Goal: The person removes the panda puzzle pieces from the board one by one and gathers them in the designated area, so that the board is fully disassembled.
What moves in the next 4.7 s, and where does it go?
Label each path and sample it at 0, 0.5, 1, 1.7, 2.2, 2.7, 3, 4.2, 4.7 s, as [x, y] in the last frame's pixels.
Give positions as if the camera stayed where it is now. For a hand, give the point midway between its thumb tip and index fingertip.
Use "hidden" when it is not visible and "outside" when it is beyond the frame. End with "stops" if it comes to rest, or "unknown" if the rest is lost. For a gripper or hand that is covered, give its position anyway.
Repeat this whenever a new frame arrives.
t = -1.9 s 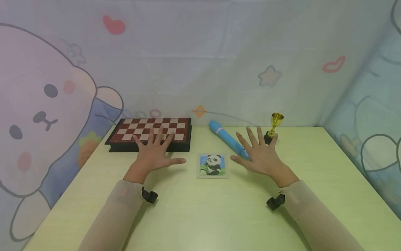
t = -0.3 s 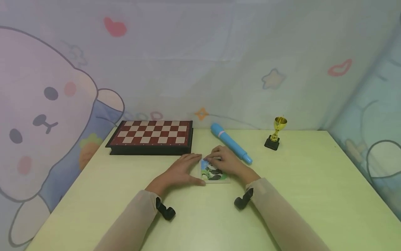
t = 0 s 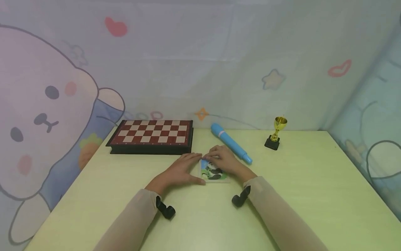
blue sky corner puzzle piece: [205, 163] [205, 162] [205, 163] [224, 162] [238, 169] [239, 170] [238, 171] hidden [239, 170]
right hand: [204, 157] [204, 154] [202, 160] [219, 158] [232, 165] [234, 166] [234, 167] [219, 165] [204, 163]

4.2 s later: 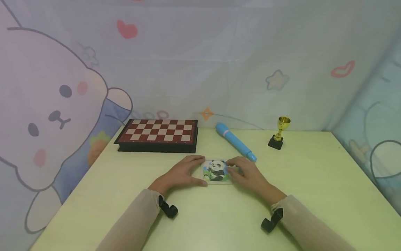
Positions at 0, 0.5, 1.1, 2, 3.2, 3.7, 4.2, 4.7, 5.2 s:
panda face puzzle piece: [216, 165] [214, 164] [214, 165] [214, 163] [221, 164] [252, 168] stops
right hand: [223, 163] [209, 161] [209, 162] [208, 159] [215, 158] [245, 163] [249, 163] stops

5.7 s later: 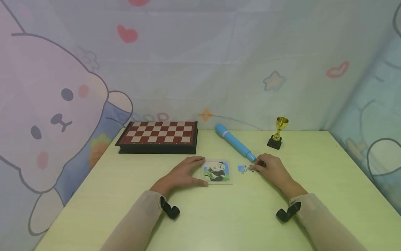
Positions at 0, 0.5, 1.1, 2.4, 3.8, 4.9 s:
right hand: [248, 165] [248, 159] [218, 162] [218, 161] [219, 159] [220, 157]

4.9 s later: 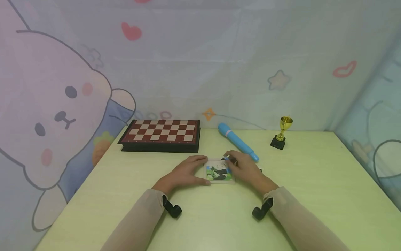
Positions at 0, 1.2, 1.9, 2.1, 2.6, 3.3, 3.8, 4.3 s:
panda ear and sky corner puzzle piece: [226, 160] [271, 167] stops
right hand: [222, 157] [266, 163] [264, 163] [264, 163] [248, 158] [206, 165] stops

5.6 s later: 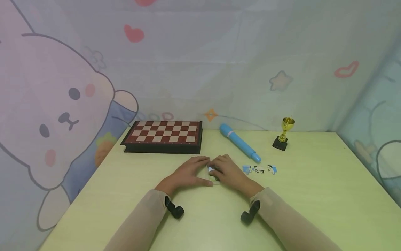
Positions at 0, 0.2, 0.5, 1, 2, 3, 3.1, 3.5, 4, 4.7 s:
blue and green bamboo puzzle piece: [211, 169] [211, 169] [211, 168] [212, 169] [218, 171] [248, 175] stops
right hand: [206, 166] [206, 166] [206, 166] [207, 169] [214, 170] [242, 172] stops

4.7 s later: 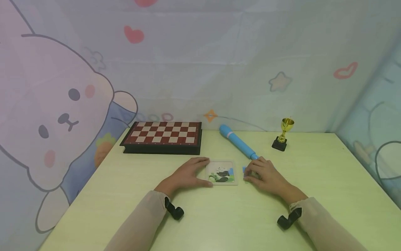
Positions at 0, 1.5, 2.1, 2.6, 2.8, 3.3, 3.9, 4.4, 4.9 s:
right hand: [241, 174] [219, 166] stops

